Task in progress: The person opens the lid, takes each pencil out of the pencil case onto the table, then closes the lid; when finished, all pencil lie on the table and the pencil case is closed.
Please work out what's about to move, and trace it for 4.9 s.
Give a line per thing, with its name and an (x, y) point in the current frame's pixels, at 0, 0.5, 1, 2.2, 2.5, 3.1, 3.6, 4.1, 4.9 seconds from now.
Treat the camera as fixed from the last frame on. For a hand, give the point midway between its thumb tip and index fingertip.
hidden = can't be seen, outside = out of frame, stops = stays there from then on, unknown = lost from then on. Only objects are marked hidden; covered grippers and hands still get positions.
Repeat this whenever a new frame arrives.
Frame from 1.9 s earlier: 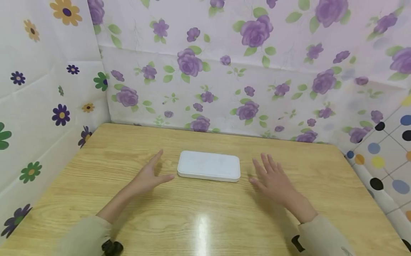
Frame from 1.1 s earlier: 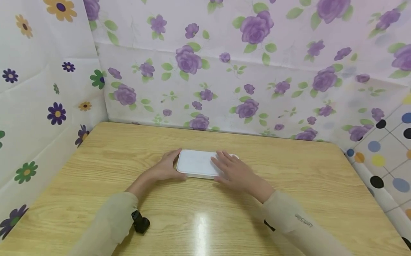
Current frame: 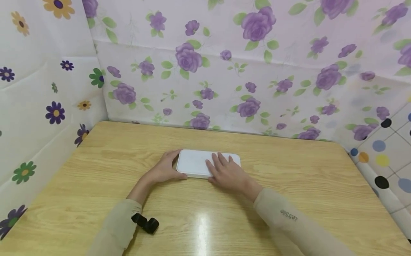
right hand: (206, 169) (206, 166) (210, 166) (231, 144) (233, 136) (237, 132) (236, 134) stops

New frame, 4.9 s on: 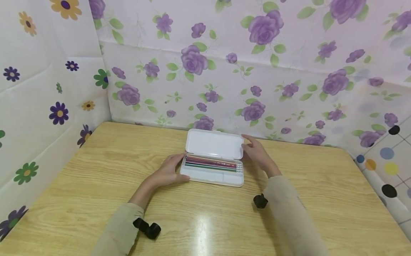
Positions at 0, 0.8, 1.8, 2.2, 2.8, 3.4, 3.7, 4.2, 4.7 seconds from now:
red striped pencil: hidden hidden (212, 162) (212, 162) (212, 161) (212, 157) (213, 150) (226, 141) (246, 146)
right hand: (239, 139) (230, 150) (215, 163) (215, 162) (214, 162) (215, 158) (217, 153) (226, 147) (243, 149)

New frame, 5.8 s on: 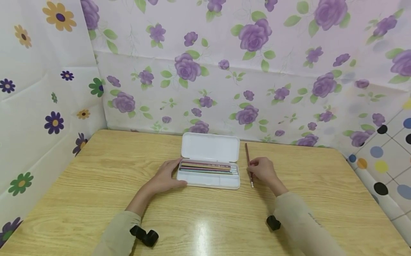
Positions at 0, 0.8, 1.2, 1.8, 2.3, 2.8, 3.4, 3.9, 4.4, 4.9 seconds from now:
yellow pencil: (208, 166) (208, 166) (208, 166) (208, 166) (208, 166) (207, 166) (208, 165) (212, 152) (222, 145) (236, 146)
right hand: (246, 166) (246, 164) (242, 156) (219, 165) (214, 167) (213, 167) (213, 167) (216, 157) (222, 152) (234, 150)

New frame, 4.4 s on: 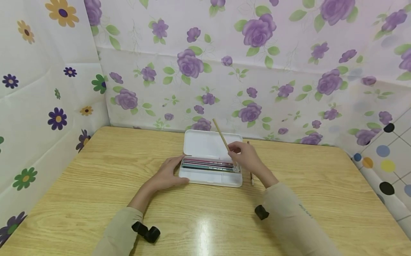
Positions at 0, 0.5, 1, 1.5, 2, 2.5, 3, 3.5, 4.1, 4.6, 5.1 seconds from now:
yellow pencil: (225, 142) (239, 143) (253, 152) (259, 161) (257, 164) stops
right hand: (225, 150) (236, 148) (250, 151) (255, 161) (253, 164) (252, 163) (253, 158) (234, 156) (217, 164) (212, 166) (211, 167)

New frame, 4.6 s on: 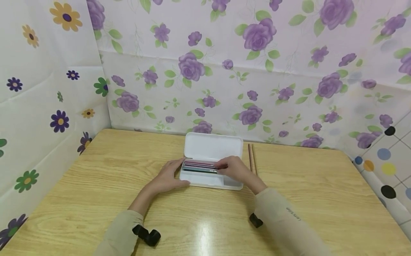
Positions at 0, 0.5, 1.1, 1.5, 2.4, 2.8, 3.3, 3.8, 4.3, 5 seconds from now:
red striped pencil: (210, 166) (210, 165) (210, 165) (211, 160) (234, 145) (247, 146) (257, 153) (263, 162) (264, 166) (261, 167)
right hand: (213, 168) (212, 169) (212, 168) (215, 163) (232, 150) (243, 146) (253, 153) (258, 161) (257, 166) (257, 166)

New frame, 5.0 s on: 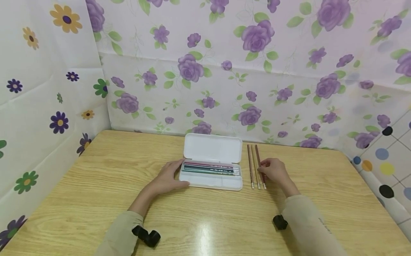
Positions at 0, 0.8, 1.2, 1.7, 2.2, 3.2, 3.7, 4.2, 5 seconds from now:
light blue pencil: hidden hidden hidden (209, 167) (209, 167) (210, 164) (221, 151) (243, 146) (266, 161)
right hand: (256, 166) (258, 160) (247, 155) (220, 164) (211, 170) (214, 166) (223, 155) (240, 146) (261, 158)

